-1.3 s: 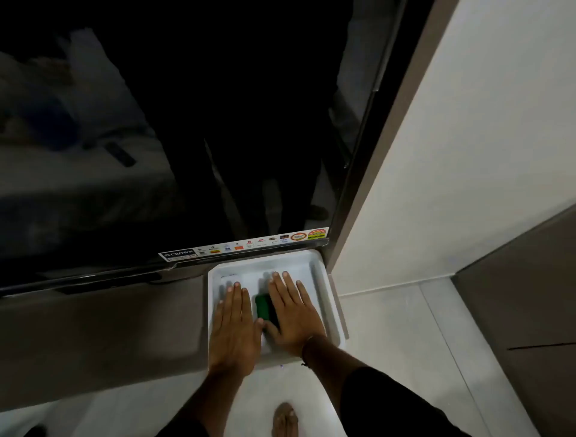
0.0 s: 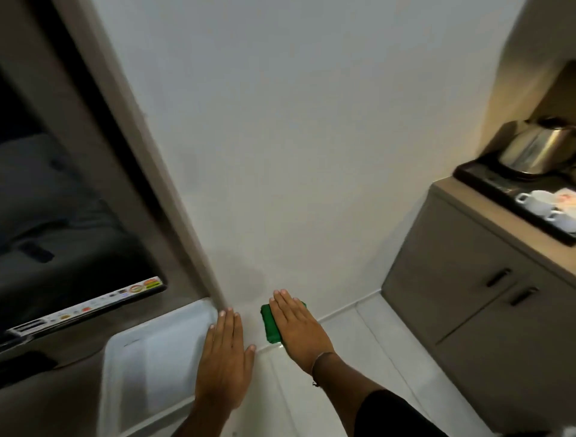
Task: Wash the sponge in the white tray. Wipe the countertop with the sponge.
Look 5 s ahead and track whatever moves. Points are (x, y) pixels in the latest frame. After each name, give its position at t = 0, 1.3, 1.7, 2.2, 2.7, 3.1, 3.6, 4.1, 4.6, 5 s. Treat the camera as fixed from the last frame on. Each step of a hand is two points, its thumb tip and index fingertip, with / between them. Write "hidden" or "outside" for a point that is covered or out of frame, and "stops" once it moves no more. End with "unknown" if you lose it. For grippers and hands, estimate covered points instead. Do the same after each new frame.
green sponge: (275, 323) outside outside outside outside outside outside outside outside outside
left hand: (263, 342)/(245, 315) outside outside outside outside outside outside outside stops
right hand: (297, 322)/(285, 292) outside outside outside outside outside outside outside outside outside

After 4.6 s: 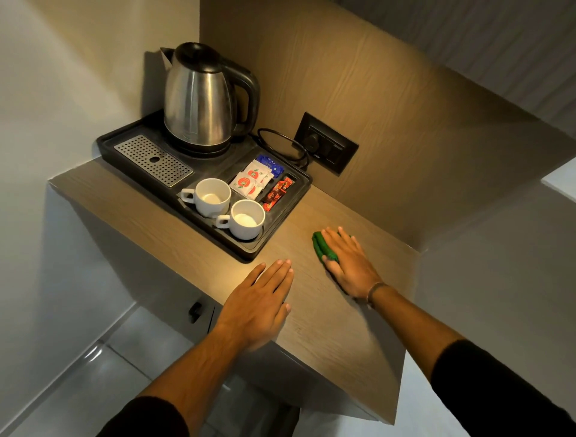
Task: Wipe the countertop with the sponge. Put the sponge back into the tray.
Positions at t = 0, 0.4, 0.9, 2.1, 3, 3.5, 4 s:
green sponge: (327, 247) (332, 267) (336, 274) (346, 305) outside hidden hidden
left hand: (289, 301)/(290, 268) (288, 302)/(289, 269) (287, 302)/(289, 269) (285, 308)/(285, 270) outside unknown
right hand: (323, 251)/(324, 225) (330, 273)/(332, 244) (330, 286)/(336, 256) (344, 321)/(351, 284) outside unknown

